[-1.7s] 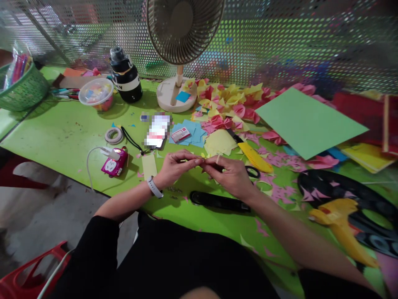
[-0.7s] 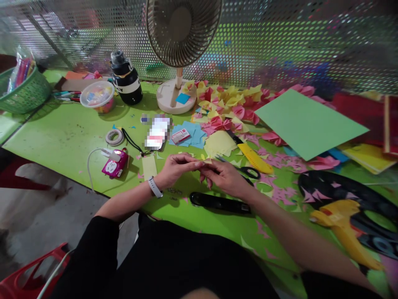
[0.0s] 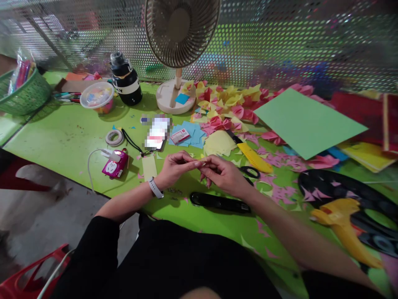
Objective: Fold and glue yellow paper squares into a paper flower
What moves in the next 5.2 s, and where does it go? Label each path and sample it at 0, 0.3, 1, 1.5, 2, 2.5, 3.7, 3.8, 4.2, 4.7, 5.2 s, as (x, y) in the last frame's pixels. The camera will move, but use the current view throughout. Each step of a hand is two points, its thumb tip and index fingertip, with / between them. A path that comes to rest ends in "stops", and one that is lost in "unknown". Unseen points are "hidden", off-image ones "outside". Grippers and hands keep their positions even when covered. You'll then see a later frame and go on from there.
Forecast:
thin stem with rolled yellow paper tip: (202, 163) (201, 163) (199, 167) (203, 167) (201, 173) (208, 162) (203, 160) (202, 160) (202, 162) (204, 164) (204, 166)
left hand: (200, 165)/(196, 164) (200, 166)/(197, 163) (194, 157)/(187, 159) (201, 177)/(192, 172) (199, 168)/(193, 171) (207, 169)/(206, 169) (200, 163)/(202, 162) (200, 163)/(202, 162) (200, 164)/(202, 163) (202, 168)/(201, 167) (202, 169)/(199, 167)
right hand: (199, 169)/(199, 170) (200, 167)/(201, 171) (200, 168)/(200, 172) (209, 168)/(197, 165) (202, 177)/(203, 178) (207, 155)/(209, 156) (207, 163)/(206, 166) (207, 163)/(205, 166) (208, 164)/(205, 166) (205, 167)/(204, 172) (204, 170)/(202, 174)

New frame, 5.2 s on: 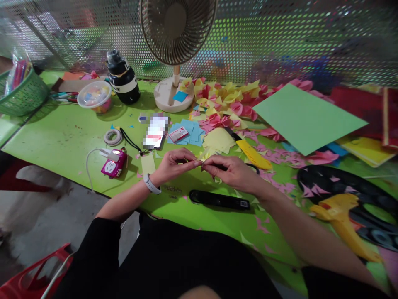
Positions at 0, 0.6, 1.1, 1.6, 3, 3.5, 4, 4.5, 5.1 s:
thin stem with rolled yellow paper tip: (202, 164) (199, 162) (200, 162) (200, 160) (201, 162) (217, 144) (210, 152) (201, 159) (194, 168)
left hand: (201, 167)/(198, 165) (199, 164)/(196, 165) (200, 165)/(198, 163) (199, 166)/(197, 162) (199, 167)/(198, 163) (188, 151)/(183, 151) (195, 155)/(196, 151) (198, 162)/(201, 159) (178, 140)/(181, 138)
right hand: (203, 168)/(201, 172) (200, 169)/(199, 170) (201, 168)/(200, 168) (201, 165)/(200, 166) (201, 167)/(198, 170) (222, 148)/(220, 151) (216, 151)/(214, 152) (204, 163)/(202, 162) (199, 172)/(198, 176)

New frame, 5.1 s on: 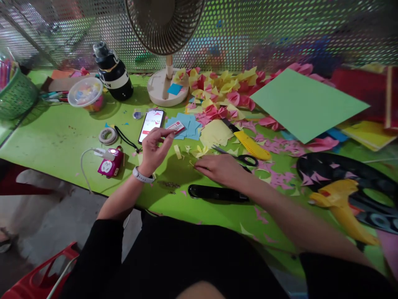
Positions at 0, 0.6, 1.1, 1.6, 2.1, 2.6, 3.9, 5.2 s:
black stapler: (218, 194) (218, 194) (218, 194) (221, 196) (244, 181) (244, 170) stops
folded yellow paper petal: hidden (198, 151) (198, 151) (198, 151) (202, 152) (201, 141) (199, 144) (204, 146)
left hand: (173, 136)/(176, 134) (180, 143)/(183, 141) (188, 155)/(190, 153) (194, 158)/(192, 157) (201, 154)/(196, 153) (195, 145)/(194, 146) (192, 146)/(189, 150) (198, 148)/(197, 148)
right hand: (196, 167)/(195, 171) (261, 170)/(251, 164) (244, 188)/(239, 178) (220, 197)/(216, 189) (243, 182)/(238, 175) (240, 172)/(238, 164) (242, 169)/(238, 159) unknown

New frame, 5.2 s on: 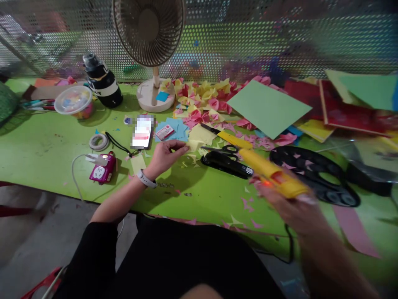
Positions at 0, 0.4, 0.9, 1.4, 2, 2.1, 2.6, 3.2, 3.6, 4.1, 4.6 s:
yellow hot glue gun: hidden (216, 174) (218, 172) (218, 172) (217, 172) (217, 172) (217, 172) (222, 172) (302, 156) (298, 171) (294, 172)
folded yellow paper petal: (193, 146) (198, 150) (198, 149) (199, 148) (198, 149) (198, 149) (198, 149) (198, 147) (195, 148) (187, 137) (180, 137)
left hand: (188, 148)/(188, 148) (191, 153)/(190, 154) (192, 155)/(191, 155) (193, 155)/(192, 156) (192, 155)/(193, 155) (192, 155)/(193, 155) (191, 155)/(191, 155) (192, 156)/(192, 155) (188, 151)/(187, 152) (180, 143)/(180, 143) (175, 142)/(175, 144)

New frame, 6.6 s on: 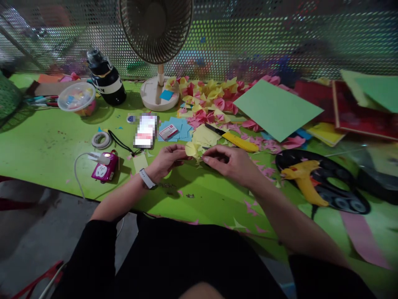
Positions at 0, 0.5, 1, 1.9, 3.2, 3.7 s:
folded yellow paper petal: (193, 150) (194, 150) (196, 147) (198, 157) (203, 156) (204, 158)
left hand: (191, 152)/(187, 151) (192, 152)/(187, 151) (194, 151)/(189, 154) (194, 160)/(192, 161) (195, 160)/(193, 162) (195, 163)/(193, 163)
right hand: (202, 160)/(204, 161) (199, 159)/(200, 163) (200, 165)/(201, 170) (203, 164)/(205, 168) (204, 160)/(203, 150) (203, 161)/(198, 154)

